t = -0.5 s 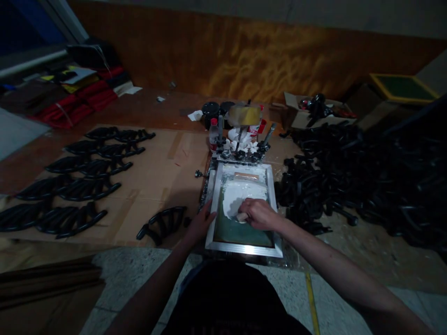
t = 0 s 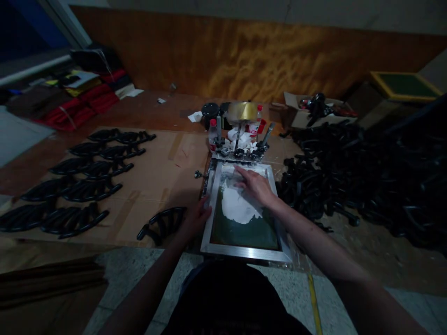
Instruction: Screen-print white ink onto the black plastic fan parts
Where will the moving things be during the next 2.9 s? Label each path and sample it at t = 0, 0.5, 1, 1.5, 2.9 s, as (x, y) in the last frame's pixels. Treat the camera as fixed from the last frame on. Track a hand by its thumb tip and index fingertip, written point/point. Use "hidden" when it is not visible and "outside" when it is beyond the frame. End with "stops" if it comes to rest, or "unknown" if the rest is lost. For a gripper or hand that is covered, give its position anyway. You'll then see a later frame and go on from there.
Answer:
yellow-edged printing screen frame: (243, 210) (275, 172) (271, 160) stops
small ink squeegee: (236, 180) (245, 146) stops
fan-shaped bunch of black plastic parts: (163, 223) (163, 223) (127, 225) (133, 222) (48, 176)
black plastic part: hidden (239, 205) (180, 226) hidden hidden
left hand: (211, 206)/(209, 197) (206, 162)/(213, 164) (170, 224)/(175, 229) (149, 236)/(152, 235) (78, 205)/(106, 193)
right hand: (239, 184)/(238, 169) (247, 208)/(248, 204) (181, 231)/(183, 227) (172, 226)/(176, 223) (177, 227)/(176, 227)

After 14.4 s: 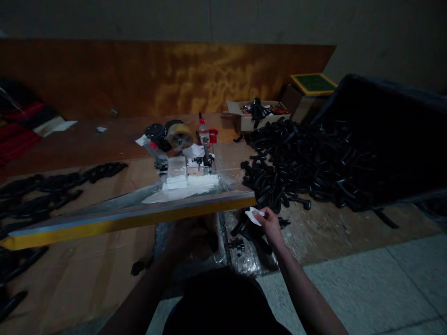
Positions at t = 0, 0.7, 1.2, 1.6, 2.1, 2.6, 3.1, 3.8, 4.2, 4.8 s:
black plastic part: (208, 236) (193, 242) (185, 243) (185, 240) (185, 241) (191, 245) (186, 242) (191, 245) (188, 241) (186, 242)
white wiping tissue: (254, 216) (210, 242) (205, 241) (204, 234) (202, 238) (219, 223) (208, 241) (217, 214) (203, 248) (201, 249)
left hand: (207, 231)/(206, 223) (189, 245)/(184, 250) stops
right hand: (254, 212)/(259, 216) (201, 242)/(206, 239) (197, 240)/(203, 240) (197, 234)/(203, 235) (196, 240)/(201, 240) (203, 226)/(208, 222) (195, 239)/(201, 238) (206, 211)/(213, 213) (194, 242)/(202, 240) (196, 243)/(198, 244)

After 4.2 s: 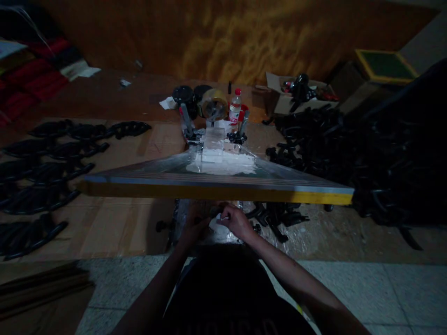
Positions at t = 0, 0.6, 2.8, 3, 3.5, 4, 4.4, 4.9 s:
yellow-edged printing screen frame: (218, 175) (218, 175) (218, 175) (218, 175) (228, 172) (218, 210) (219, 205) (220, 205)
small ink squeegee: (214, 143) (214, 143) (214, 143) (214, 143) (214, 143) (214, 143) (211, 181) (207, 204)
white wiping tissue: (219, 222) (216, 222) (248, 140) (248, 140) (248, 140) hidden hidden hidden
black plastic part: hidden hidden (305, 190) (273, 191) (212, 203) hidden hidden hidden
right hand: (217, 216)/(225, 217) (217, 217)/(220, 219) (304, 193)/(303, 187) (276, 196)/(272, 187) (216, 208)/(207, 203) (256, 173)/(256, 167) (217, 189)/(217, 186) (214, 209)/(212, 207)

